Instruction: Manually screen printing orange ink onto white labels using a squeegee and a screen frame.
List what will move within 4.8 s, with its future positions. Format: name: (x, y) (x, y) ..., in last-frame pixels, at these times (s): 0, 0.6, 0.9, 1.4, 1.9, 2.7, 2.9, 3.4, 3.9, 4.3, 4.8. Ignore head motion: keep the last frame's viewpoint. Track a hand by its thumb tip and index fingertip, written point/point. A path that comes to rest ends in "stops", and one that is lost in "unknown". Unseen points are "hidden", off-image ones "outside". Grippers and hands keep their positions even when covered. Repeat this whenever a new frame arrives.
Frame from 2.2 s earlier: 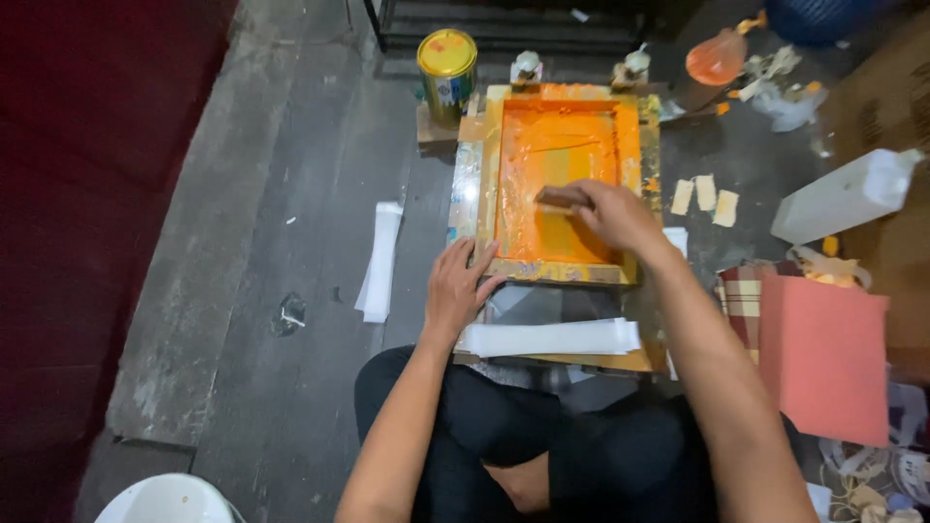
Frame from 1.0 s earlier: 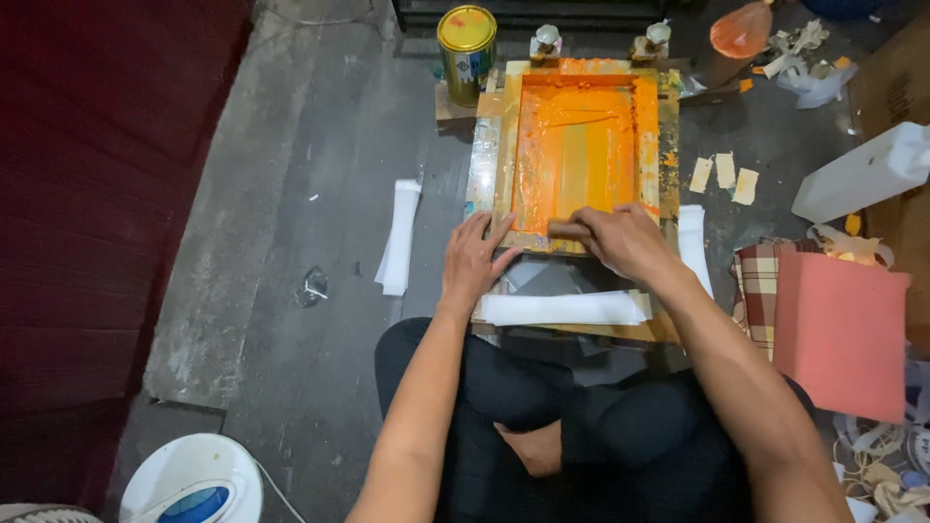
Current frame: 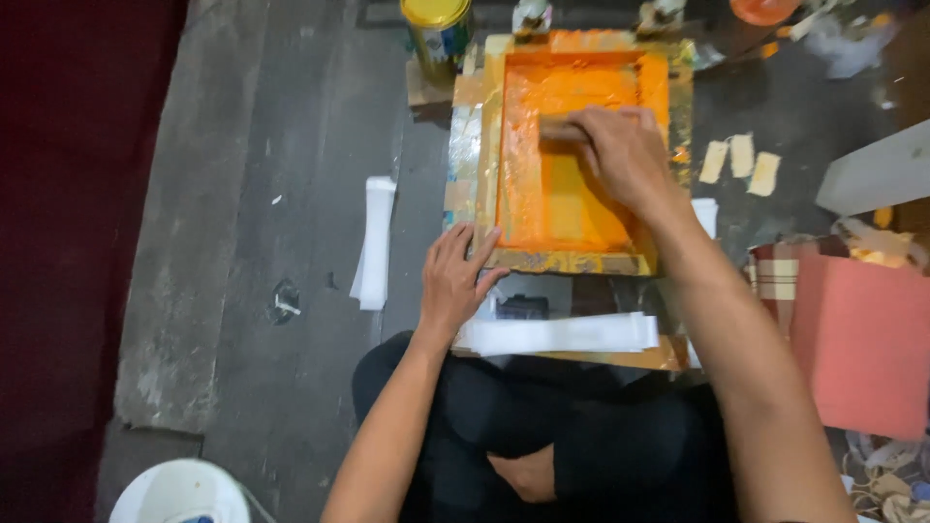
wooden squeegee: (573, 131) (573, 223) (578, 279) (584, 289) (573, 131) (574, 258) (576, 283) (630, 225) (670, 236) (763, 107) (763, 107)
left hand: (510, 269)/(502, 228) (515, 270)/(507, 229) (518, 272)/(510, 230) (513, 271)/(510, 232) (516, 271)/(509, 230) (517, 271)/(511, 230) (517, 268)/(511, 230) (514, 269)/(509, 229) (513, 267)/(509, 228) (502, 255)/(502, 219) (495, 247)/(484, 225)
right hand: (578, 141)/(567, 122) (592, 220)/(580, 204) (599, 263)/(585, 242) (599, 266)/(582, 240) (579, 136)/(570, 120) (582, 245)/(574, 228) (584, 261)/(574, 246) (630, 215)/(644, 191) (649, 221)/(679, 175) (668, 241)/(727, 201) (546, 339)/(554, 336)

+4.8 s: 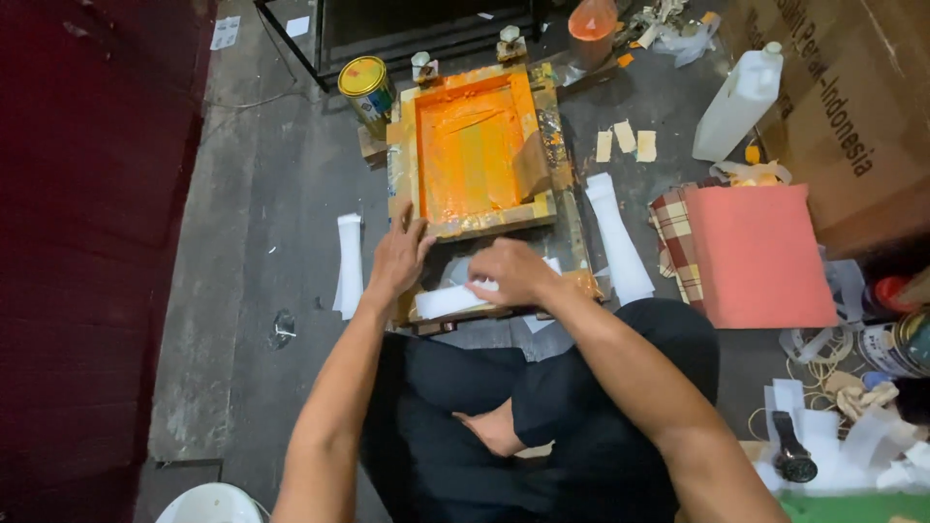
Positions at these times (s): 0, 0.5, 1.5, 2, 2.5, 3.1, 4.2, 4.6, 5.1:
wooden screen frame with orange ink: (474, 151) (465, 98) (472, 86) (470, 101) (477, 133) (482, 147) stops
white label strip: hidden (482, 180) (478, 186) (464, 272) (481, 260) (472, 240) (348, 207) (358, 253) (358, 257)
left hand: (434, 236)/(425, 224) (393, 137)/(389, 137) (394, 109)/(397, 114) (405, 139)/(403, 141) (434, 216)/(424, 206) (425, 231)/(410, 222) (345, 217)/(346, 217) (348, 252)/(349, 256) (354, 259)/(345, 258)
right hand: (471, 283)/(477, 279) (481, 248)/(476, 226) (495, 239)/(494, 235) (512, 262)/(496, 262) (505, 258)/(507, 263) (495, 246)/(488, 245) (469, 270)/(465, 267) (449, 266)/(447, 262) (446, 268)/(441, 264)

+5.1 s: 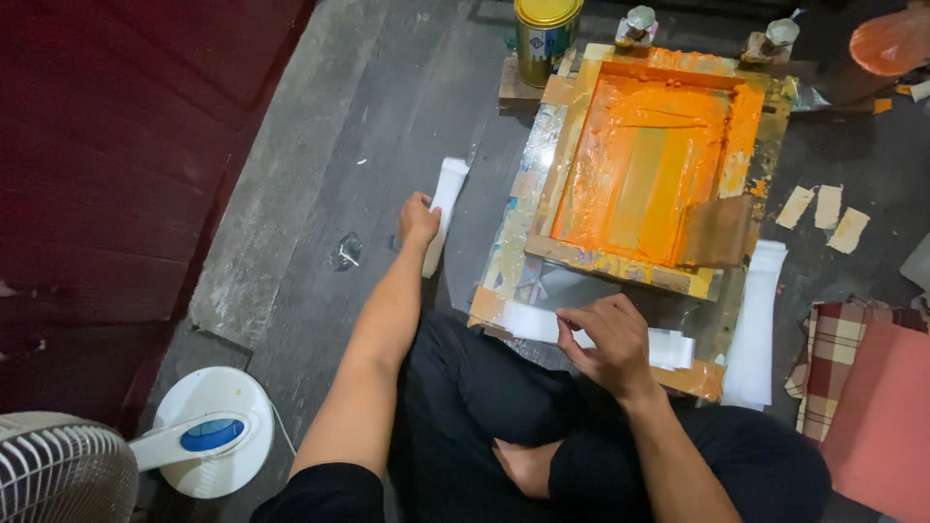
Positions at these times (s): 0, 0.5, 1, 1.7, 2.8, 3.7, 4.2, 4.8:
white label strip: (586, 336) (586, 336) (586, 336) (586, 336) (629, 342) (642, 377) (668, 334) (680, 298)
left hand: (437, 209)/(428, 202) (445, 224)/(423, 191) (506, 211)/(498, 194) (568, 347)/(576, 312) (569, 317)/(577, 270) (565, 315)/(572, 279) (573, 320)/(577, 287) (556, 244)/(559, 227)
right hand: (558, 317)/(556, 312) (565, 321)/(564, 313) (678, 324)/(670, 317) (680, 340)/(681, 338) (675, 328)/(686, 330) (680, 362)/(671, 348) (731, 315)/(732, 300) (731, 282)/(775, 283)

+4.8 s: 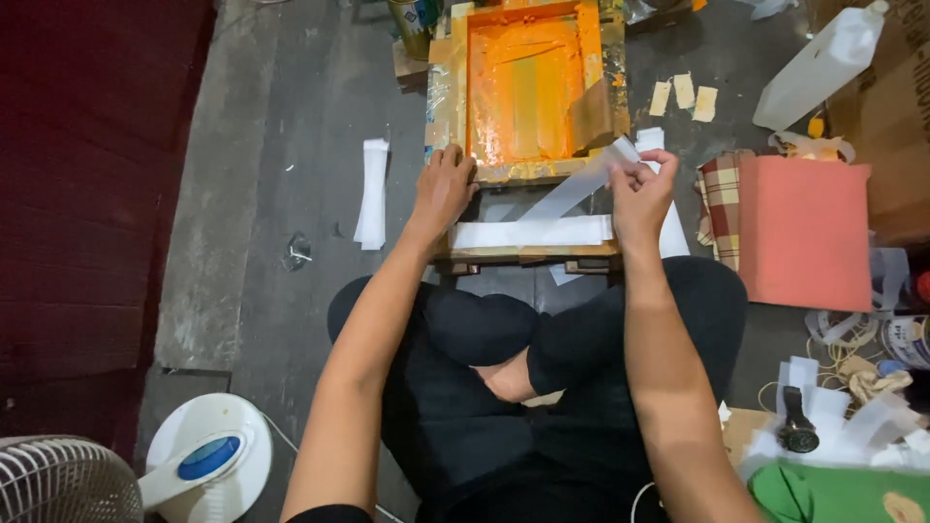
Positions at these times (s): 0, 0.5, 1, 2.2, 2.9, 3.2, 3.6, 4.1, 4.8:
wooden screen frame with orange ink: (527, 90) (530, 69) (540, 16) (537, 23) (536, 25) (534, 26) (533, 23) (532, 26) (528, 36)
white label strip: (575, 189) (591, 189) (556, 221) (525, 158) (520, 150) (521, 138) (519, 139) (525, 142) (525, 144)
left hand: (472, 187)/(470, 170) (471, 154)/(462, 139) (455, 38)/(447, 23) (478, 64)/(448, 39) (478, 65)/(450, 42) (476, 70)/(447, 46) (472, 68)/(445, 42) (473, 74)/(445, 48) (473, 84)/(446, 60)
right hand: (612, 167)/(642, 155) (648, 162)/(661, 162) (562, 176)/(558, 170) (508, 213)/(512, 167) (519, 212)/(513, 173) (522, 191)/(515, 157) (521, 217)/(526, 176) (506, 210)/(525, 167) (505, 211)/(525, 168)

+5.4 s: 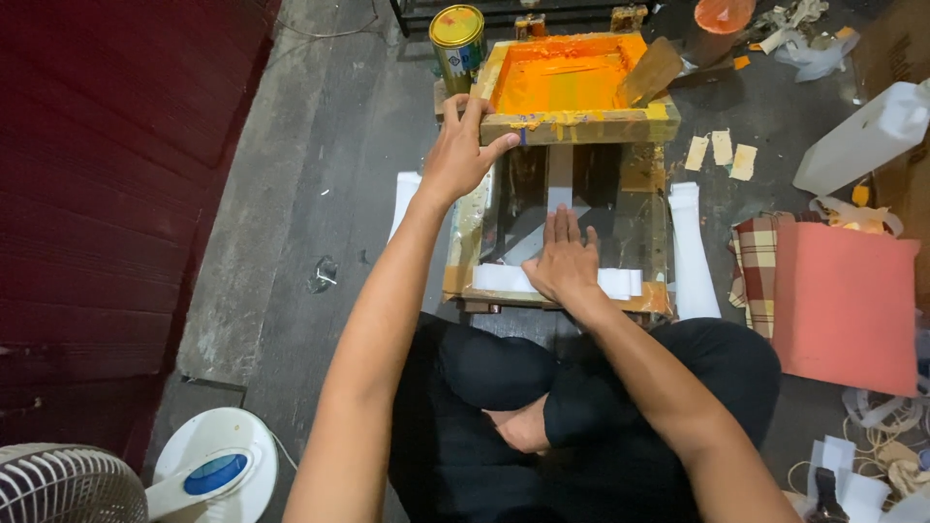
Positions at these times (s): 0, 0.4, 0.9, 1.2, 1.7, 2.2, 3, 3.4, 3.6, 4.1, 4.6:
wooden squeegee: (650, 71) (650, 71) (650, 71) (650, 71) (610, 163) (571, 100) (531, 130) (532, 194) (532, 193) (529, 118) (515, 104)
wooden screen frame with orange ink: (570, 87) (569, 88) (570, 104) (558, 145) stops
left hand: (515, 137)/(488, 113) (515, 137)/(490, 118) (518, 178)/(495, 156) (509, 232)/(490, 212) (503, 232)/(486, 197) (506, 234)/(486, 198) (504, 227)/(483, 191) stops
right hand: (535, 259)/(557, 215) (537, 261)/(554, 216) (536, 272)/(537, 258) (595, 235)/(580, 244) (626, 182)/(666, 166) (607, 144)/(622, 140) (573, 179)/(565, 161) (575, 221)/(569, 203) (568, 220)/(558, 198) (578, 166)/(572, 145) (565, 148)/(558, 134)

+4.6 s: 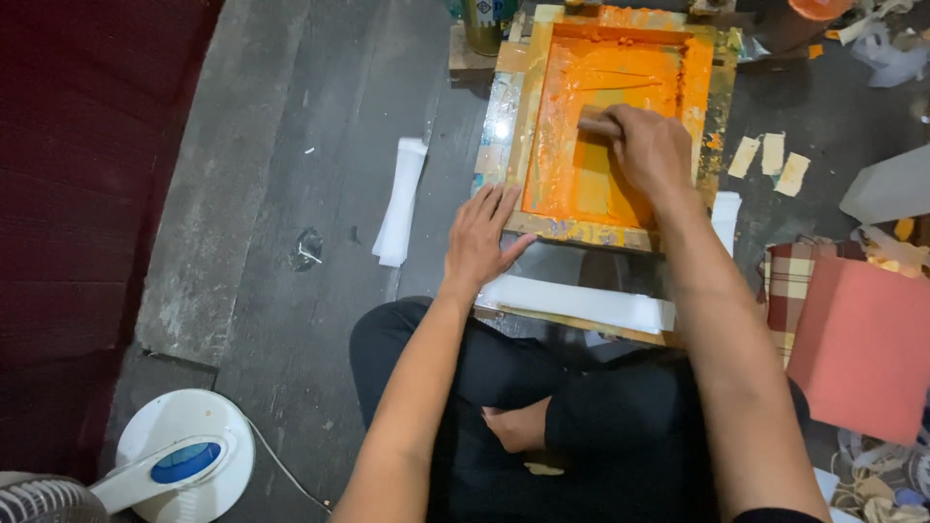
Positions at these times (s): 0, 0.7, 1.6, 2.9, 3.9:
wooden squeegee: (607, 126) (608, 222) (610, 107) (603, 224) (600, 151)
right hand: (615, 139)/(609, 120) (621, 232)/(604, 209) (620, 123)/(606, 102) (609, 231)/(592, 211) (612, 164)/(595, 142)

